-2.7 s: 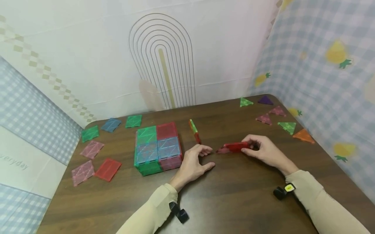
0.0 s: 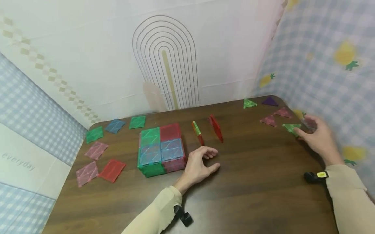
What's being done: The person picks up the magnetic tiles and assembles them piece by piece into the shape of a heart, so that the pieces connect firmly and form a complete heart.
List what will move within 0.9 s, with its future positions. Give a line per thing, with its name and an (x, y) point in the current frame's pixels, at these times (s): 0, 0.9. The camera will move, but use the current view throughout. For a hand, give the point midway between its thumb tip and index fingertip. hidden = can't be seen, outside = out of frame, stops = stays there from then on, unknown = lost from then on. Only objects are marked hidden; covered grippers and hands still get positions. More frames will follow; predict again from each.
left hand: (221, 158) (274, 124)
right hand: (300, 122) (302, 132)

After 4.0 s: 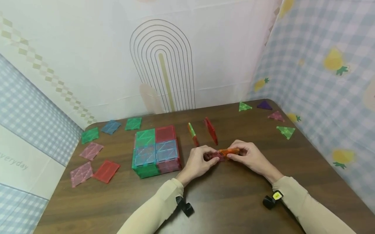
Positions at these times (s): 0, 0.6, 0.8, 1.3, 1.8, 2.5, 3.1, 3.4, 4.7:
pink triangle tile: (213, 156) (213, 156) (213, 156) (214, 156) (214, 156) (213, 156) (213, 155) (214, 155) (242, 140)
orange triangle tile: (229, 152) (228, 154) (228, 154) (228, 154) (228, 154) (227, 153) (227, 153) (227, 152) (253, 138)
light green triangle tile: (287, 131) (287, 131) (287, 131) (285, 130) (281, 132) (262, 130) (258, 145) (239, 155) (260, 143)
right hand: (228, 154) (267, 129) (289, 125) (287, 129) (280, 134) (266, 132) (262, 146) (244, 156) (261, 144)

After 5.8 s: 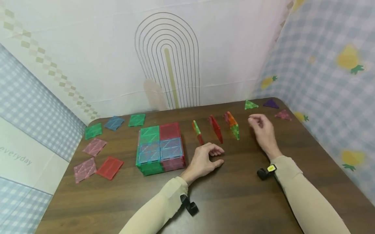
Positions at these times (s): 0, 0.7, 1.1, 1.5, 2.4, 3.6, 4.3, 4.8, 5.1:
light green triangle tile: (250, 105) (248, 106) (255, 121) (256, 142) (250, 151) (252, 153) (233, 164) (225, 167) (221, 162)
pink triangle tile: (284, 115) (284, 115) (284, 115) (284, 115) (284, 115) (283, 115) (282, 117) (277, 125) (275, 130)
left hand: (224, 157) (225, 157) (225, 157) (225, 157) (226, 158) (256, 158) (232, 166) (224, 168) (223, 161)
right hand: (249, 118) (252, 109) (261, 125) (263, 145) (281, 132) (290, 112) (284, 118) (279, 127) (275, 130)

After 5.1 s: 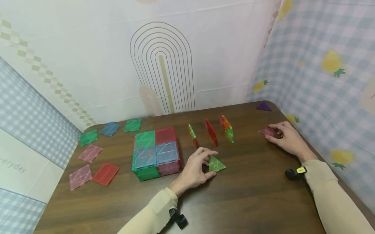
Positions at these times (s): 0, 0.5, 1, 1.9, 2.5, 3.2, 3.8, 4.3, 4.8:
pink triangle tile: (268, 132) (272, 133) (237, 153) (227, 158) stops
purple triangle tile: (264, 107) (264, 107) (264, 107) (264, 107) (264, 107) (263, 106) (262, 110) (258, 133) (255, 152)
right hand: (268, 131) (272, 131) (241, 153) (231, 154) (262, 116) (269, 105) (266, 114) (265, 136) (257, 148)

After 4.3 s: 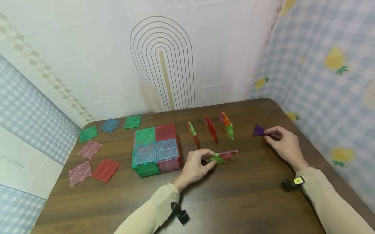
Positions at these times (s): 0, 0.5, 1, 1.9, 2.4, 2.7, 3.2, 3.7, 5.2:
purple triangle tile: (259, 131) (255, 149) (258, 151) (240, 156) stops
left hand: (218, 159) (217, 159) (217, 159) (219, 159) (210, 141) (156, 126) (102, 151) (106, 167) (113, 168)
right hand: (266, 134) (257, 146) (251, 154) (232, 159) (234, 158) stops

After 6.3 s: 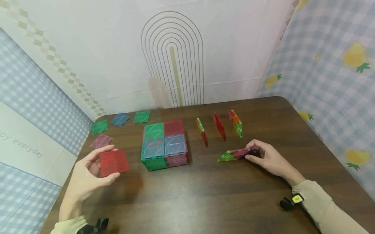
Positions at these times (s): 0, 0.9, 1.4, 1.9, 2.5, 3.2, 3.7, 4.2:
purple triangle tile: (250, 152) (251, 152) (248, 153) (248, 153) (246, 154) (244, 151) (243, 154) (241, 154)
red square tile: (114, 162) (211, 176) (219, 171) (224, 164) (219, 163) (219, 167) stops
left hand: (118, 160) (214, 177) (222, 171) (227, 164) (222, 164) (220, 168) stops
right hand: (246, 154) (246, 154) (245, 155) (244, 155) (244, 156) (242, 152) (249, 130) (239, 122)

